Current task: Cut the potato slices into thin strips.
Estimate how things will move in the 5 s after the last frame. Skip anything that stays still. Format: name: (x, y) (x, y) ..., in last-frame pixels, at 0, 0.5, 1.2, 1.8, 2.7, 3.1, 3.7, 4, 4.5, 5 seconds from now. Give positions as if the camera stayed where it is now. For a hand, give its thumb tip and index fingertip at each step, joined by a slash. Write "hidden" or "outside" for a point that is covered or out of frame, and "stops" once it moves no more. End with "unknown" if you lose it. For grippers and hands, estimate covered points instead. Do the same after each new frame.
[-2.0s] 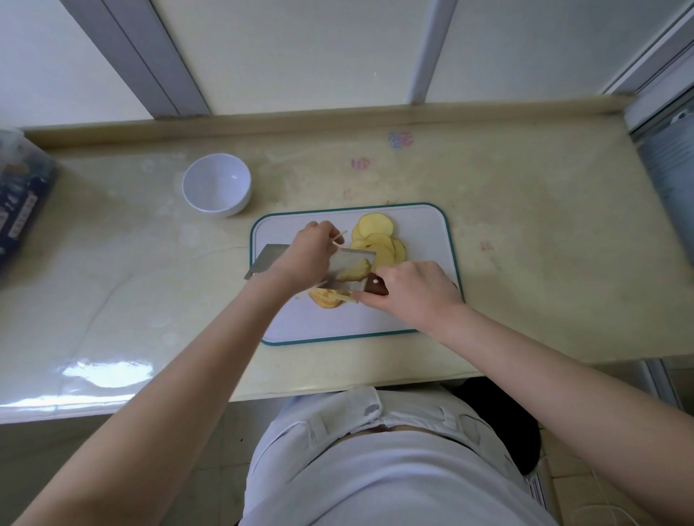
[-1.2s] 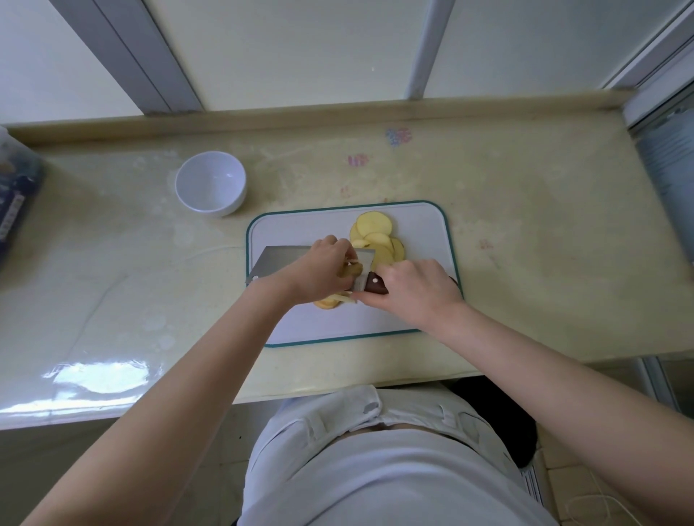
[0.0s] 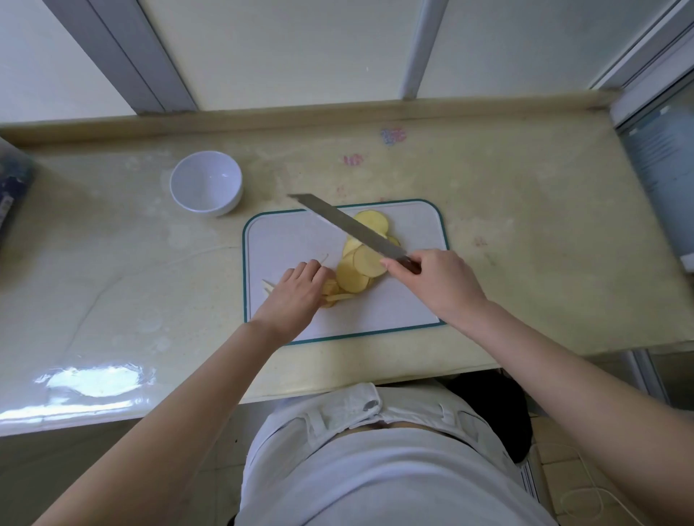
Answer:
steel cleaver with brown handle: (362, 232) (341, 258) (354, 247) (353, 249) stops
pile of round potato slices: (368, 249) (373, 245) (387, 235) (385, 241) stops
left hand: (321, 297)/(327, 275) (336, 292)/(329, 272) (333, 276)/(322, 262) (298, 282)/(312, 253) (311, 302)/(314, 262) (326, 297)/(346, 273) (313, 299)/(334, 271) (341, 290)/(334, 251) (306, 324)/(307, 314) (308, 269)/(307, 267)
right hand: (382, 258)/(416, 283) (366, 278)/(378, 317) (378, 270)/(392, 309) (374, 273)/(390, 312) (371, 278)/(390, 315) (372, 278)/(389, 313) (375, 277)/(392, 313) (370, 276)/(385, 314) stops

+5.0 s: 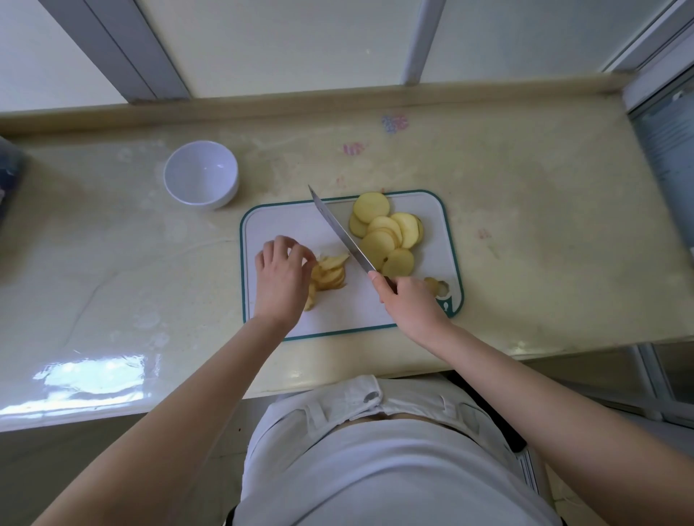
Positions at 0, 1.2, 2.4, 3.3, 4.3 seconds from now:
left hand: (307, 263)/(306, 261) (314, 256)/(322, 233) (294, 257)/(300, 242) (280, 262)/(281, 263) (326, 262)/(323, 238)
right hand: (370, 270)/(389, 308) (370, 270)/(387, 308) (370, 274)/(392, 308) (370, 276)/(390, 311) (360, 277)/(377, 319)

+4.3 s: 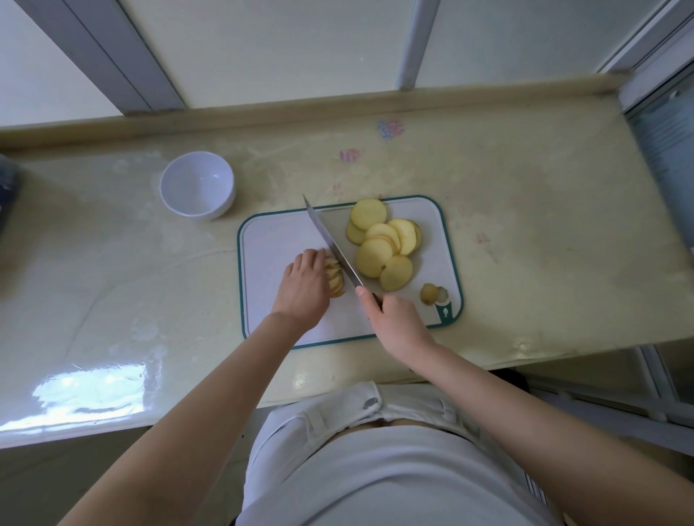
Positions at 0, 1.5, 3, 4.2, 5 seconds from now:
steel cleaver with brown handle: (338, 254) (337, 257) (335, 254) (324, 262) (334, 252)
left hand: (324, 271)/(321, 246) (335, 296)/(311, 271) (335, 292)/(312, 253) (334, 286)/(310, 273) (336, 283)/(306, 255)
right hand: (358, 286)/(376, 327) (364, 279)/(381, 321) (365, 280)/(391, 321) (352, 291)/(380, 325) (363, 278)/(391, 319)

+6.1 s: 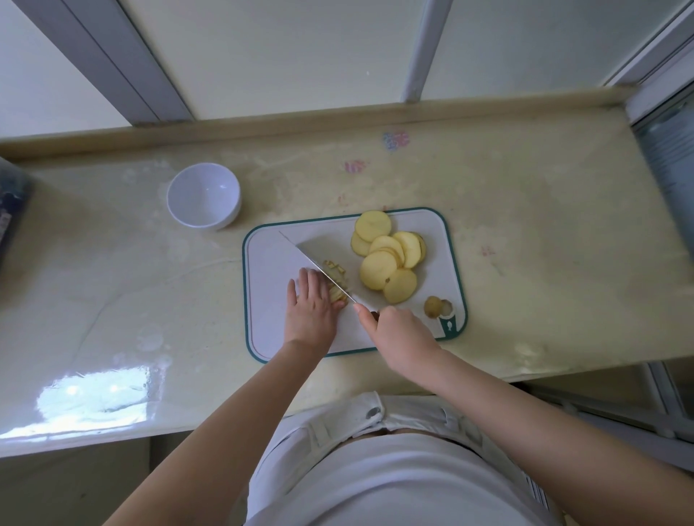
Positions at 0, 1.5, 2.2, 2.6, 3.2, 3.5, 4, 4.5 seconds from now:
steel cleaver with brown handle: (325, 274) (336, 277) (329, 274) (327, 273) (340, 260) (340, 269) (334, 279) (327, 277)
right hand: (353, 303)/(381, 336) (366, 300)/(398, 339) (357, 295)/(387, 333) (356, 300)/(384, 335) (365, 277)/(393, 313) (365, 286)/(396, 322) (362, 295)/(393, 333) (358, 299)/(389, 334)

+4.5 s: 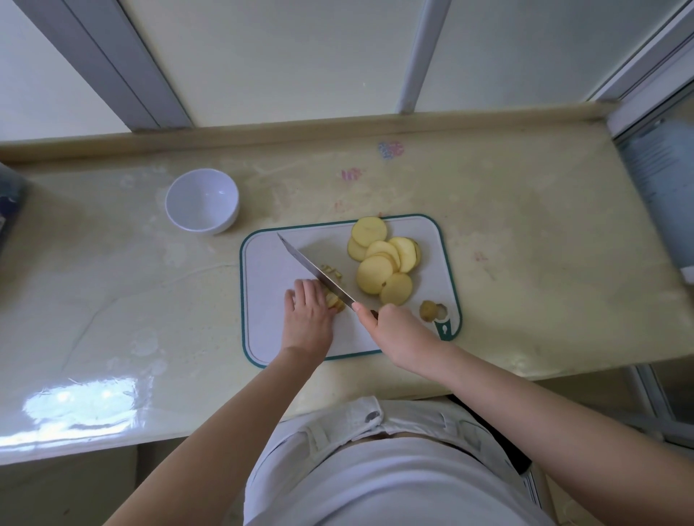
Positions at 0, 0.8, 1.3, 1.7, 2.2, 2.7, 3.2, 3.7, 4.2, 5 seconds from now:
steel cleaver with brown handle: (325, 280) (330, 278) (337, 273) (335, 281) (331, 282) (328, 280) (325, 278) (323, 273) (328, 264) (332, 284)
right hand: (355, 302)/(386, 336) (357, 294)/(383, 330) (364, 294)/(391, 328) (362, 302)/(387, 339) (358, 298)/(385, 336) (356, 294)/(385, 329) (351, 300)/(379, 334) (350, 289)/(374, 326) (355, 283)/(381, 322) (358, 300)/(382, 339)

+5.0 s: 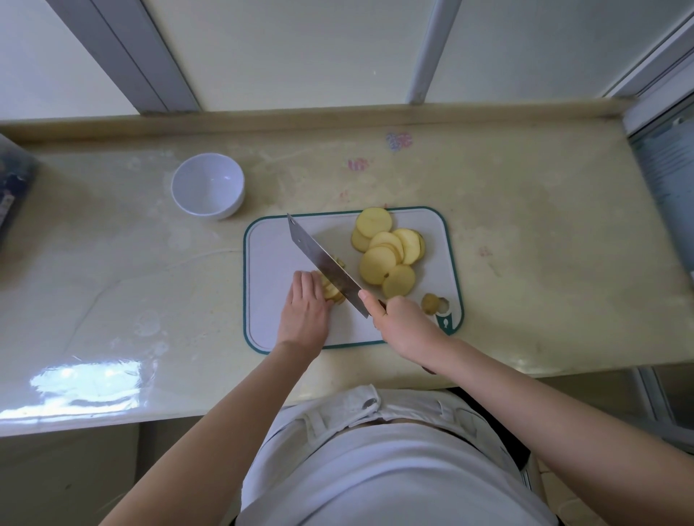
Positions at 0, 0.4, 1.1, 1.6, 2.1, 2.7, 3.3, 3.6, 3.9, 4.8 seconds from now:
steel cleaver with brown handle: (334, 272) (322, 268) (323, 269) (331, 271) (331, 267) (334, 279) (326, 276) (323, 274) (326, 275) (344, 255)
left hand: (327, 302)/(311, 283) (328, 300)/(314, 279) (326, 296)/(311, 274) (324, 304)/(308, 284) (325, 297)/(309, 272) (323, 296)/(311, 277) (319, 297)/(310, 277) (318, 298)/(311, 274) (323, 306)/(309, 285) (319, 320)/(316, 283)
right hand: (359, 289)/(382, 329) (350, 293)/(379, 325) (350, 295)/(377, 331) (357, 287)/(383, 321) (360, 287)/(384, 326) (362, 296)/(389, 335) (353, 302)/(381, 339) (351, 303)/(377, 339) (356, 299)/(380, 336) (369, 277)/(395, 315)

